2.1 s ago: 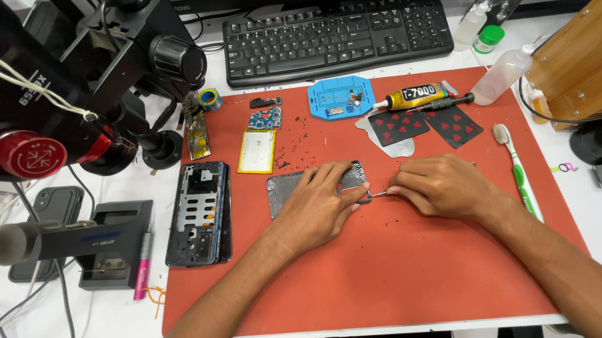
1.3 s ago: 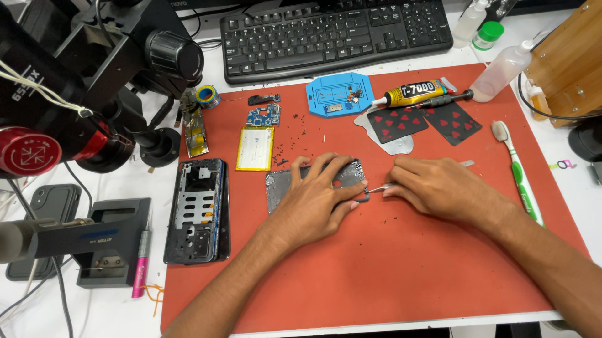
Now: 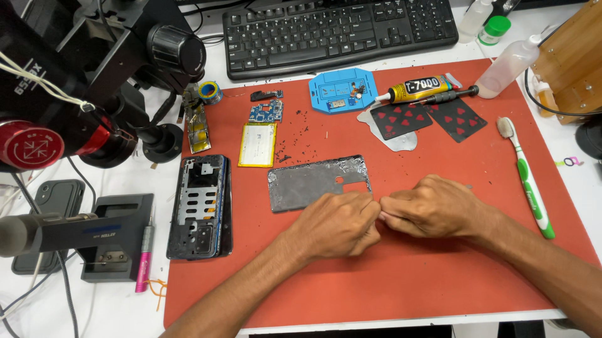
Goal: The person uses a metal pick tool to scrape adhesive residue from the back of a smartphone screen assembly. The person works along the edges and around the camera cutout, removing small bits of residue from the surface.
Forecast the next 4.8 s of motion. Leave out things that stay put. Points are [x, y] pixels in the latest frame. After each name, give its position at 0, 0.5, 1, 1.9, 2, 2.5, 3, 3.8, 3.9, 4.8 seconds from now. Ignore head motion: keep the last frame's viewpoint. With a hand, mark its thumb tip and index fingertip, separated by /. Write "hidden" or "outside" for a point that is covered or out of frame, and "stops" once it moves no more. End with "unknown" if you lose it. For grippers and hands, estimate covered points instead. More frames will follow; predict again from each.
thin metal pick tool: hidden hidden hidden hidden hidden [421, 201] [429, 179] [421, 172] [425, 174] [425, 182]
left hand: [371, 222]/[362, 222] [362, 212]/[357, 209] [365, 214]/[361, 211] [365, 211]/[361, 209] [362, 213]/[360, 210] [366, 224]/[358, 218] [335, 176]/[331, 175] [354, 192]/[350, 164] [364, 204]/[368, 174] [361, 199]/[369, 181]
right hand: [383, 216]/[402, 216] [377, 201]/[387, 202] [378, 205]/[396, 210] [378, 207]/[391, 208] [377, 209]/[389, 209] [377, 216]/[393, 217] [379, 188]/[393, 182] [387, 185]/[379, 176] [389, 185]/[387, 185] [390, 190]/[395, 191]

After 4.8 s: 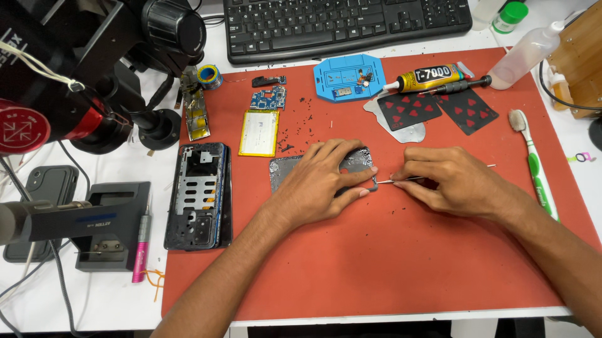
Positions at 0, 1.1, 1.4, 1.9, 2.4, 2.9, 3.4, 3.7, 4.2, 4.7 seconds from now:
right hand: [398, 182]/[402, 183] [397, 176]/[392, 178] [394, 179]/[394, 173] [400, 172]/[399, 173] [399, 179]/[405, 175] [399, 174]/[407, 171] [399, 180]/[407, 174] [399, 183]/[408, 177] [400, 177]/[415, 169] [401, 175]/[413, 172]

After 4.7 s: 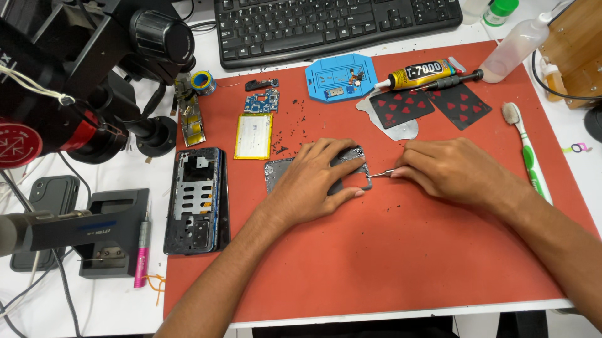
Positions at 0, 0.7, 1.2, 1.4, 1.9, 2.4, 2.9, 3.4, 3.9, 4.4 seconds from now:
right hand: [394, 172]/[407, 169] [391, 184]/[393, 166] [392, 180]/[394, 169] [393, 176]/[395, 171] [394, 172]/[406, 163] [397, 175]/[400, 167] [392, 173]/[395, 167] [414, 170]/[388, 164] [394, 165]/[394, 162] [391, 172]/[398, 159]

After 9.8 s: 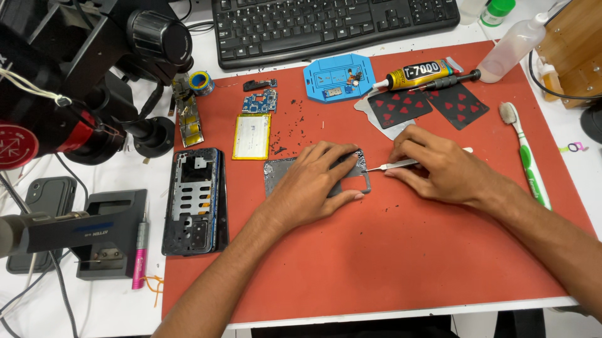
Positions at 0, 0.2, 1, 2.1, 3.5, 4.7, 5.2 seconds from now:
left hand: [360, 195]/[358, 159] [361, 196]/[357, 161] [360, 196]/[357, 160] [360, 198]/[358, 162] [366, 197]/[359, 159] [365, 198]/[362, 152] [365, 197]/[366, 142]

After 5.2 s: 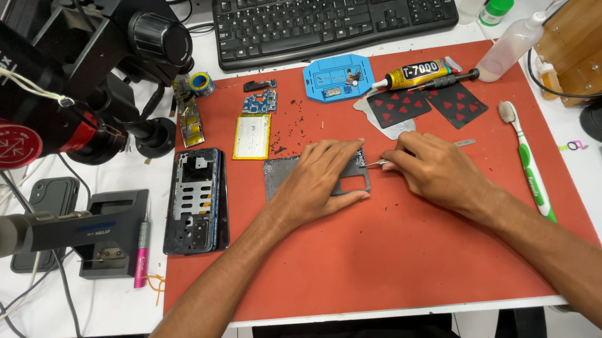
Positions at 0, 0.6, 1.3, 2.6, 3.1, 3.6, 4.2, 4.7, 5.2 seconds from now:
left hand: [364, 196]/[365, 142] [363, 195]/[364, 142] [367, 193]/[363, 162] [369, 194]/[361, 167] [367, 196]/[366, 155] [366, 192]/[364, 165] [367, 188]/[364, 151] [371, 192]/[360, 146] [366, 193]/[359, 145]
right hand: [385, 159]/[388, 158] [384, 167]/[390, 163] [386, 163]/[397, 168] [388, 171]/[391, 165] [388, 158]/[397, 164] [381, 159]/[383, 158] [386, 159]/[388, 163] [385, 166]/[385, 163] [383, 162]/[384, 159]

